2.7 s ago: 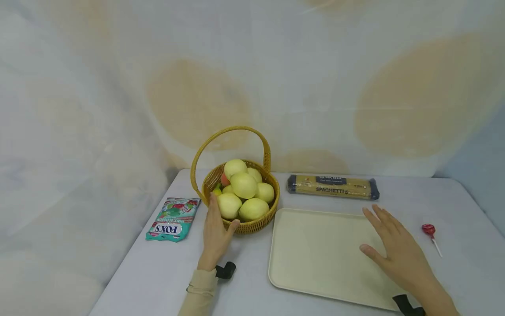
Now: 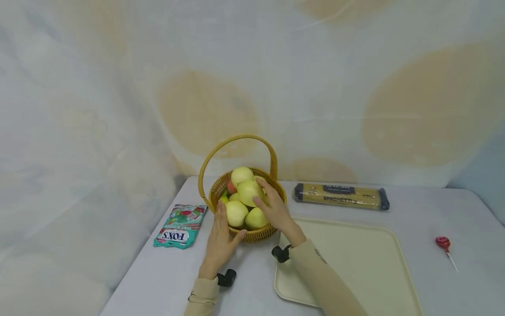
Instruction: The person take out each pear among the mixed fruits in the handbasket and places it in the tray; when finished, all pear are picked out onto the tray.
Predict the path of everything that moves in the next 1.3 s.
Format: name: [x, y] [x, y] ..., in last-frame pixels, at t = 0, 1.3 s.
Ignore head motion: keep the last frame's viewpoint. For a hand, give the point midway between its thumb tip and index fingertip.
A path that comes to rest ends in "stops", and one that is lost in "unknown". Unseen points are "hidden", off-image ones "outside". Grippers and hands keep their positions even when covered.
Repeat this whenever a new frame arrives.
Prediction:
right hand: [255, 187] [243, 186]

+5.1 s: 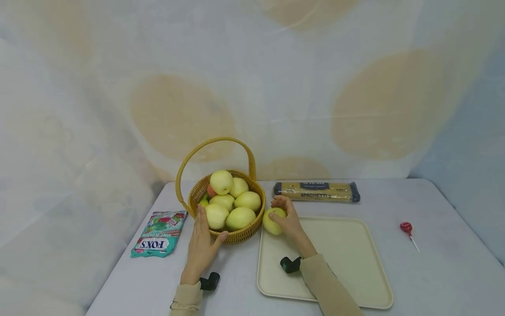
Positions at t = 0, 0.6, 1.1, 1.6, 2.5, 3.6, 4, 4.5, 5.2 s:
yellow-green pear: [241, 219] [241, 219] [241, 219] [241, 219] [239, 218] [242, 210] [257, 199] [281, 198] [297, 210]
right hand: [273, 205] [270, 200] [258, 196] [244, 201] [229, 214] [235, 204] [253, 190] [278, 187] [296, 198]

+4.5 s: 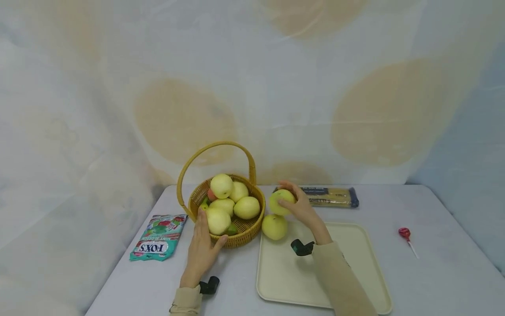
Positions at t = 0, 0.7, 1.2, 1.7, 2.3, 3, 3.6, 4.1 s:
yellow-green pear: [282, 202] [297, 214] [298, 221] [299, 224] stops
right hand: [279, 191] [296, 202] [298, 207] [297, 211] [301, 206] [281, 187] [258, 181] [241, 174]

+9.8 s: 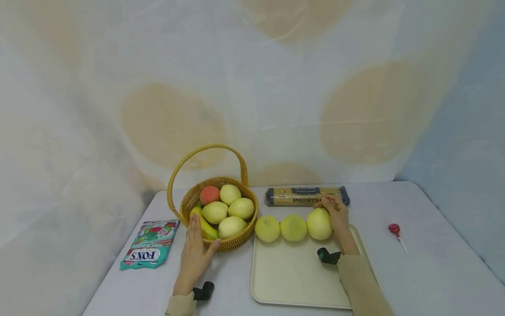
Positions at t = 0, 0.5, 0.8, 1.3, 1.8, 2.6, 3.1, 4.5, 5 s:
pale yellow oval pear: [232, 227] [232, 227] [232, 227] [232, 227] [232, 227] [232, 227] [232, 227] [220, 226] [231, 209]
right hand: [321, 197] [319, 194] [318, 186] [304, 179] [274, 183] [238, 197] [230, 203] [212, 221] [227, 199]

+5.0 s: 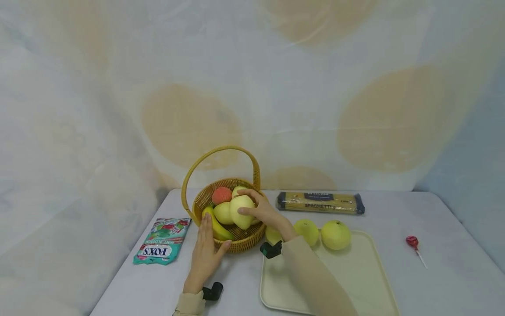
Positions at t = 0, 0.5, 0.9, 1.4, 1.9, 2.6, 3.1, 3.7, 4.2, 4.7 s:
pale yellow oval pear: [242, 211] [264, 203] [284, 203] [309, 203] [334, 206] [377, 219] [384, 221] [392, 223] stops
right hand: [239, 200] [262, 193] [284, 191] [311, 191] [338, 195] [385, 208] unknown

